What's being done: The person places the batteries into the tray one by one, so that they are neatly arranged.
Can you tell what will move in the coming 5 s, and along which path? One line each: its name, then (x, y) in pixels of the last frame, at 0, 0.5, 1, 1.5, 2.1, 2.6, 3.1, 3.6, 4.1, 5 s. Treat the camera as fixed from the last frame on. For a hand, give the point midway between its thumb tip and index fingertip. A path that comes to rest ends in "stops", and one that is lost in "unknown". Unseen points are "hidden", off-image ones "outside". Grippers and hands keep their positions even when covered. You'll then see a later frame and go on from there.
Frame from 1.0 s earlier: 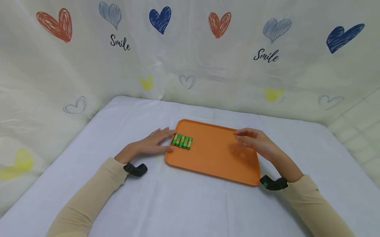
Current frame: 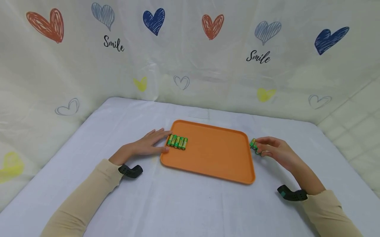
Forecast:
green and yellow battery: (264, 151) (264, 151) (264, 151) (264, 151) (265, 150) (263, 148) (254, 145) (243, 143) (231, 137) (213, 132)
right hand: (262, 143) (269, 145) (269, 151) (269, 151) (270, 150) (267, 148) (259, 146) (248, 142) (236, 138) (218, 132)

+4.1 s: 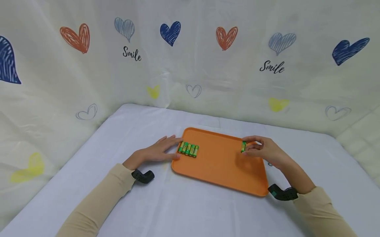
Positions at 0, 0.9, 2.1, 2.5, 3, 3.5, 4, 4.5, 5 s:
green and yellow battery: (243, 146) (225, 140) (205, 146) (202, 152) (199, 152) stops
right hand: (248, 147) (230, 141) (211, 147) (206, 152) (204, 149) (207, 149) (212, 149) (215, 147) (221, 146)

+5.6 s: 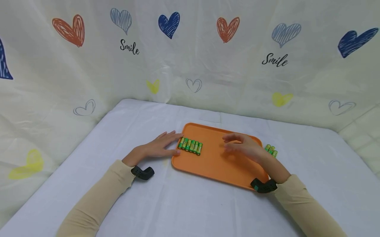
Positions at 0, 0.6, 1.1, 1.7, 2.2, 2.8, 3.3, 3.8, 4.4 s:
right hand: (230, 142) (239, 143) (247, 143) (259, 145) (272, 144) (278, 147) (279, 154) stops

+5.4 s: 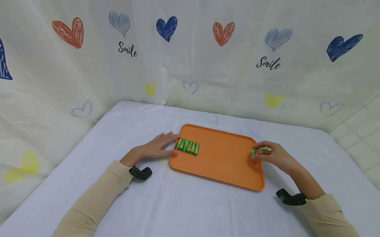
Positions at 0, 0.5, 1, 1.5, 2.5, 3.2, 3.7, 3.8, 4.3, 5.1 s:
green and yellow battery: (253, 153) (244, 149) (233, 147) (221, 147) (200, 150) stops
right hand: (258, 153) (250, 149) (239, 147) (226, 147) (205, 151) (206, 149) (215, 144) (218, 144) (231, 143) (253, 141)

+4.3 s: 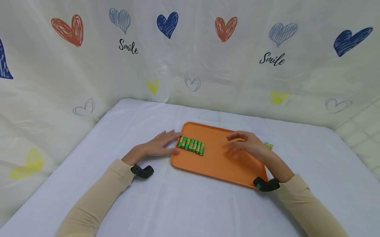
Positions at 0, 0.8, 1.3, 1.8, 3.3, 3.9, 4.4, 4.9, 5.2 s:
green and yellow battery: (271, 147) (271, 147) (271, 147) (271, 147) (269, 149) (264, 146) (254, 145) (239, 144) (232, 145)
right hand: (233, 141) (256, 139) (270, 142) (275, 143) (275, 149) (268, 145) (259, 144) (245, 144) (237, 145)

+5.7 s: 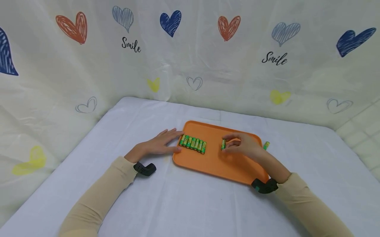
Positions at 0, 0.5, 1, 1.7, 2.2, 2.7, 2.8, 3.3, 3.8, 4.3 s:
green and yellow battery: (224, 144) (213, 148) (208, 149) stops
right hand: (229, 145) (218, 148) (215, 148) (220, 149) (229, 151) (243, 148) (247, 146) (263, 142) (272, 142) (271, 144)

